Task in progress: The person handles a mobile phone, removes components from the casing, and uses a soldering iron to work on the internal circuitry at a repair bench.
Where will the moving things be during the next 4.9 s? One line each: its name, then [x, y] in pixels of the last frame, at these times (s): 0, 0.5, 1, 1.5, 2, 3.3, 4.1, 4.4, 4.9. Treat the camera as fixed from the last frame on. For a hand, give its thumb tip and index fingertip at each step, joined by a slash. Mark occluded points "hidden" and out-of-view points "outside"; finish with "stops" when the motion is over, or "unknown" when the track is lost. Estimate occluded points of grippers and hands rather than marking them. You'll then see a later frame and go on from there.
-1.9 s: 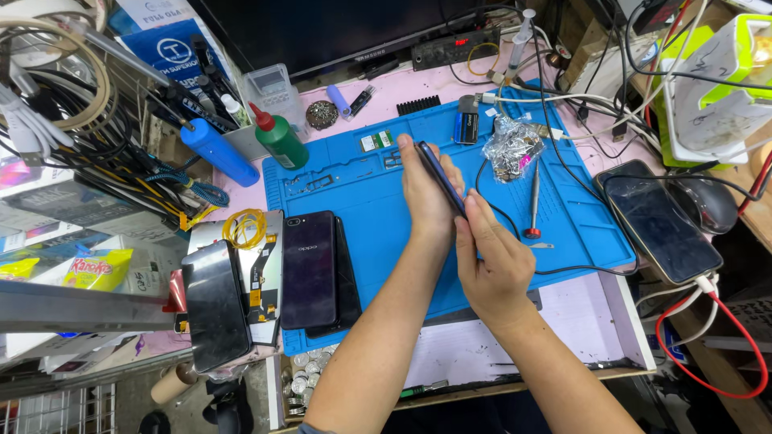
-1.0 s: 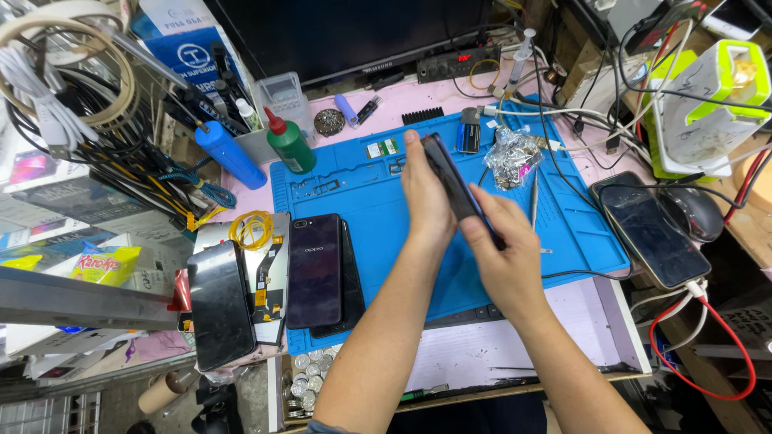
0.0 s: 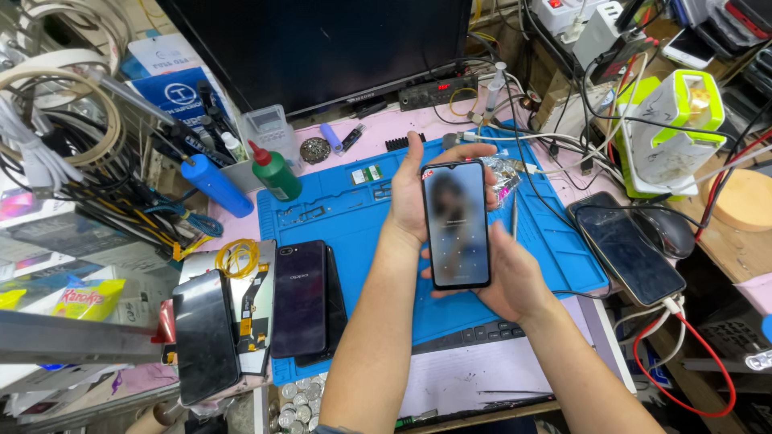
left hand: [406, 130]/[491, 148] [435, 146]/[483, 160] stops
right hand: [492, 228]/[440, 216] [493, 213]/[439, 219] [497, 210]/[442, 216] [497, 204]/[440, 210] [495, 205]/[439, 216] [497, 211]/[442, 216] stops

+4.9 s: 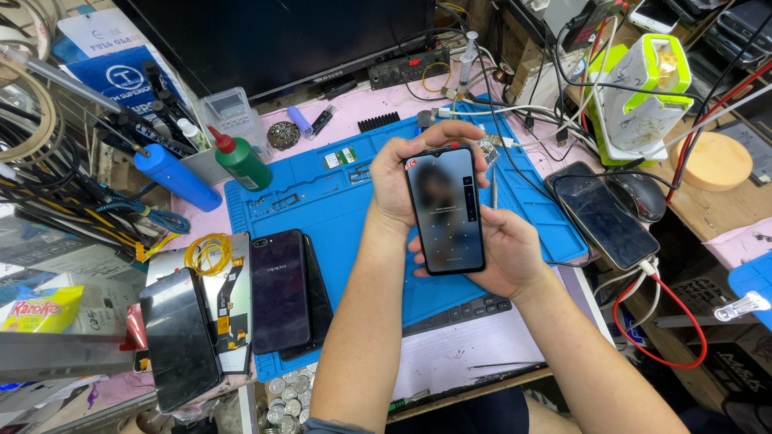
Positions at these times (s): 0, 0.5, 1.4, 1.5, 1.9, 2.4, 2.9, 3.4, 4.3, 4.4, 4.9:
dark blue smartphone with red screen stickers: [446, 210] [448, 210] [451, 215] [449, 211] [484, 212] [490, 216] [484, 220] [483, 222] [464, 240] stops
left hand: [413, 141]/[479, 132] [416, 142]/[482, 133] [417, 150]/[481, 142] [407, 151]/[470, 136] [464, 198]/[475, 160] [491, 206]/[486, 183] [482, 195]/[480, 170] [480, 198]/[479, 172] [479, 230]/[482, 192] stops
right hand: [483, 203]/[424, 213] [485, 201]/[429, 207] [491, 208]/[431, 218] [497, 213]/[436, 219] [504, 232]/[512, 202] [506, 231]/[512, 205] [498, 233]/[512, 216] [498, 233]/[507, 215] [496, 259]/[491, 240] [495, 257]/[490, 236] [490, 253]/[486, 229]

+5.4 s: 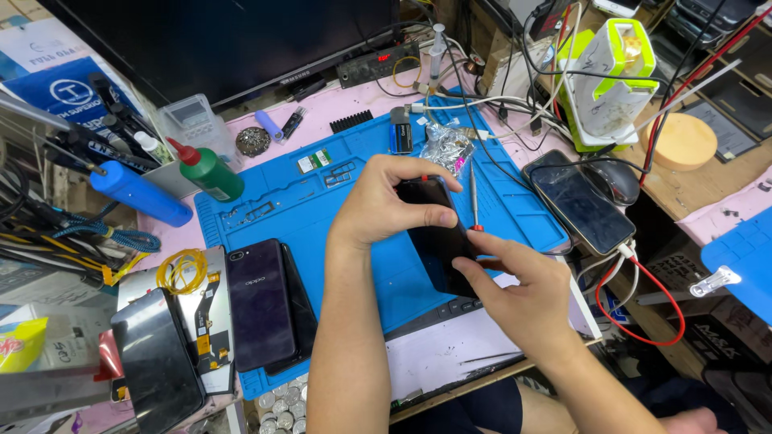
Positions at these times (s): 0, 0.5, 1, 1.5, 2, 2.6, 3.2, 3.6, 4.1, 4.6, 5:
dark blue smartphone with red screen stickers: [440, 233] [439, 234] [440, 230] [461, 239] [463, 240] [459, 240] [458, 241] [458, 241] [459, 247] [454, 246] [443, 233]
left hand: [455, 224]/[454, 190] [454, 223]/[453, 189] [454, 219]/[451, 187] [454, 235]/[452, 206] [453, 235]/[451, 206] [460, 236]/[455, 205] [460, 236]/[455, 208] [459, 237]/[456, 206] [433, 236]/[434, 203] [421, 235]/[422, 202] [411, 210]/[412, 177]
right hand: [461, 263]/[473, 229] [460, 255]/[478, 232] [464, 255]/[476, 230] [475, 252]/[481, 230] [474, 254]/[489, 241] [474, 253]/[488, 238] [473, 254]/[484, 243] [473, 256]/[488, 243] [468, 273]/[491, 252] [480, 290]/[488, 258] [455, 303]/[456, 255]

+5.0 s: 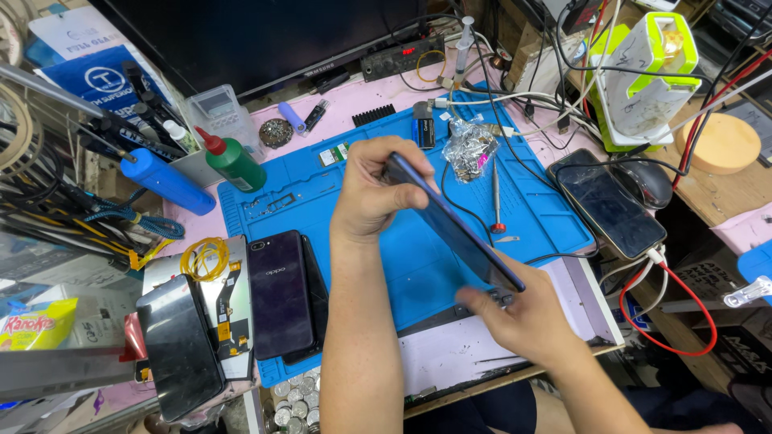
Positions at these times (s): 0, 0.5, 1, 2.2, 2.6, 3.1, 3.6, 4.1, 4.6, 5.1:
dark blue smartphone with red screen stickers: [454, 225] [439, 228] [442, 216] [440, 215] [444, 216] [447, 217] [445, 219] [442, 222] [440, 225] [439, 218]
left hand: [423, 201]/[424, 169] [447, 193]/[454, 152] [372, 119]/[437, 114] [394, 125]/[454, 146] [399, 123]/[463, 142] [403, 126]/[467, 145] [395, 130]/[459, 147] [391, 135]/[457, 143] [388, 136]/[454, 150] [430, 148]/[436, 152]
right hand: [464, 297]/[466, 249] [471, 215]/[411, 222] [478, 202]/[418, 207] [481, 212]/[416, 209] [483, 212]/[421, 209] [486, 214]/[422, 207] [483, 213]/[420, 210] [482, 214]/[418, 216] [481, 219]/[417, 221] [465, 217]/[429, 209]

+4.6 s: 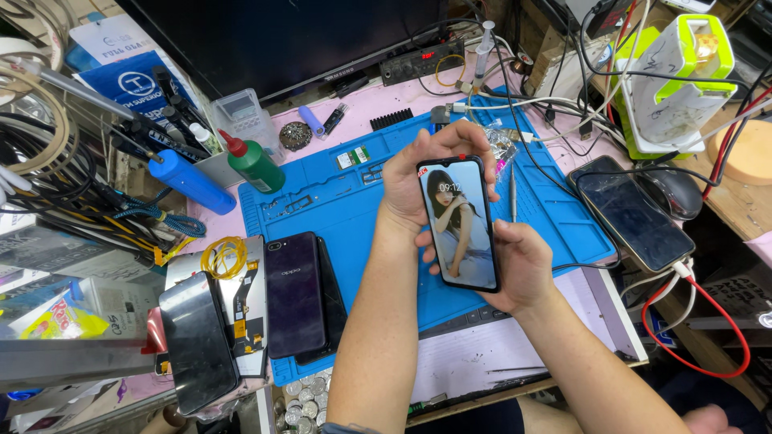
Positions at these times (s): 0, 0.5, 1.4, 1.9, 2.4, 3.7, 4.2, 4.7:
dark blue smartphone with red screen stickers: [460, 223] [458, 216] [446, 210] [452, 221] [458, 222] [457, 220] [457, 210] [456, 211]
left hand: [417, 131]/[480, 150] [455, 147]/[461, 152] [423, 113]/[435, 149] [447, 122]/[444, 159] [458, 125]/[449, 159] [453, 122]/[447, 158] stops
right hand: [501, 220]/[436, 218] [485, 218]/[448, 208] [476, 277]/[474, 242] [468, 229]/[464, 199] [467, 199]/[465, 168] [475, 222]/[464, 187] [474, 226]/[482, 201] [472, 226]/[478, 199]

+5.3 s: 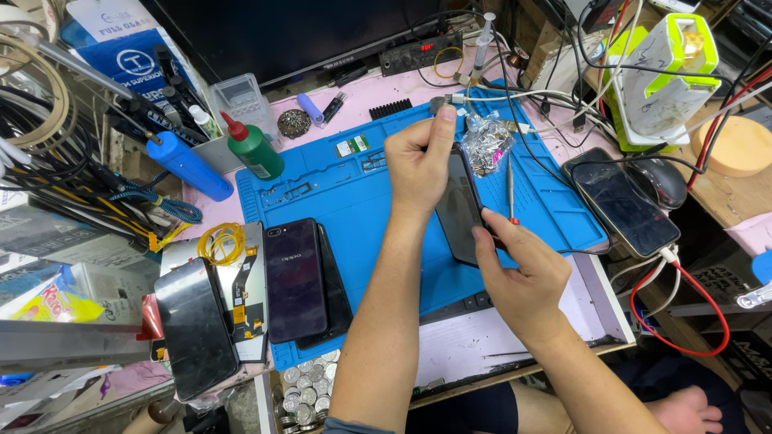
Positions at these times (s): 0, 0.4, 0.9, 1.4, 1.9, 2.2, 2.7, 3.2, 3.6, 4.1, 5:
dark blue smartphone with red screen stickers: [461, 209] [461, 208] [464, 211] [466, 210] [464, 214] [466, 216] [465, 217] [469, 220] [474, 235] [486, 263] [492, 290]
left hand: [449, 113]/[443, 156] [449, 113]/[444, 155] [454, 115]/[448, 153] [456, 115]/[450, 151] [458, 118]/[450, 154] [459, 118]/[451, 154] [459, 121]/[454, 154] [462, 124]/[471, 141] [414, 169]/[462, 192] [447, 202]/[470, 227] [477, 236]/[467, 187]
right hand: [479, 229]/[490, 211] [480, 227]/[492, 204] [483, 197]/[483, 179] [484, 194]/[482, 172] [481, 183]/[472, 155] [483, 195]/[474, 162] [483, 192]/[473, 155] [481, 173]/[473, 150] [505, 222]/[504, 198] [516, 289]/[506, 247] [519, 284]/[510, 262]

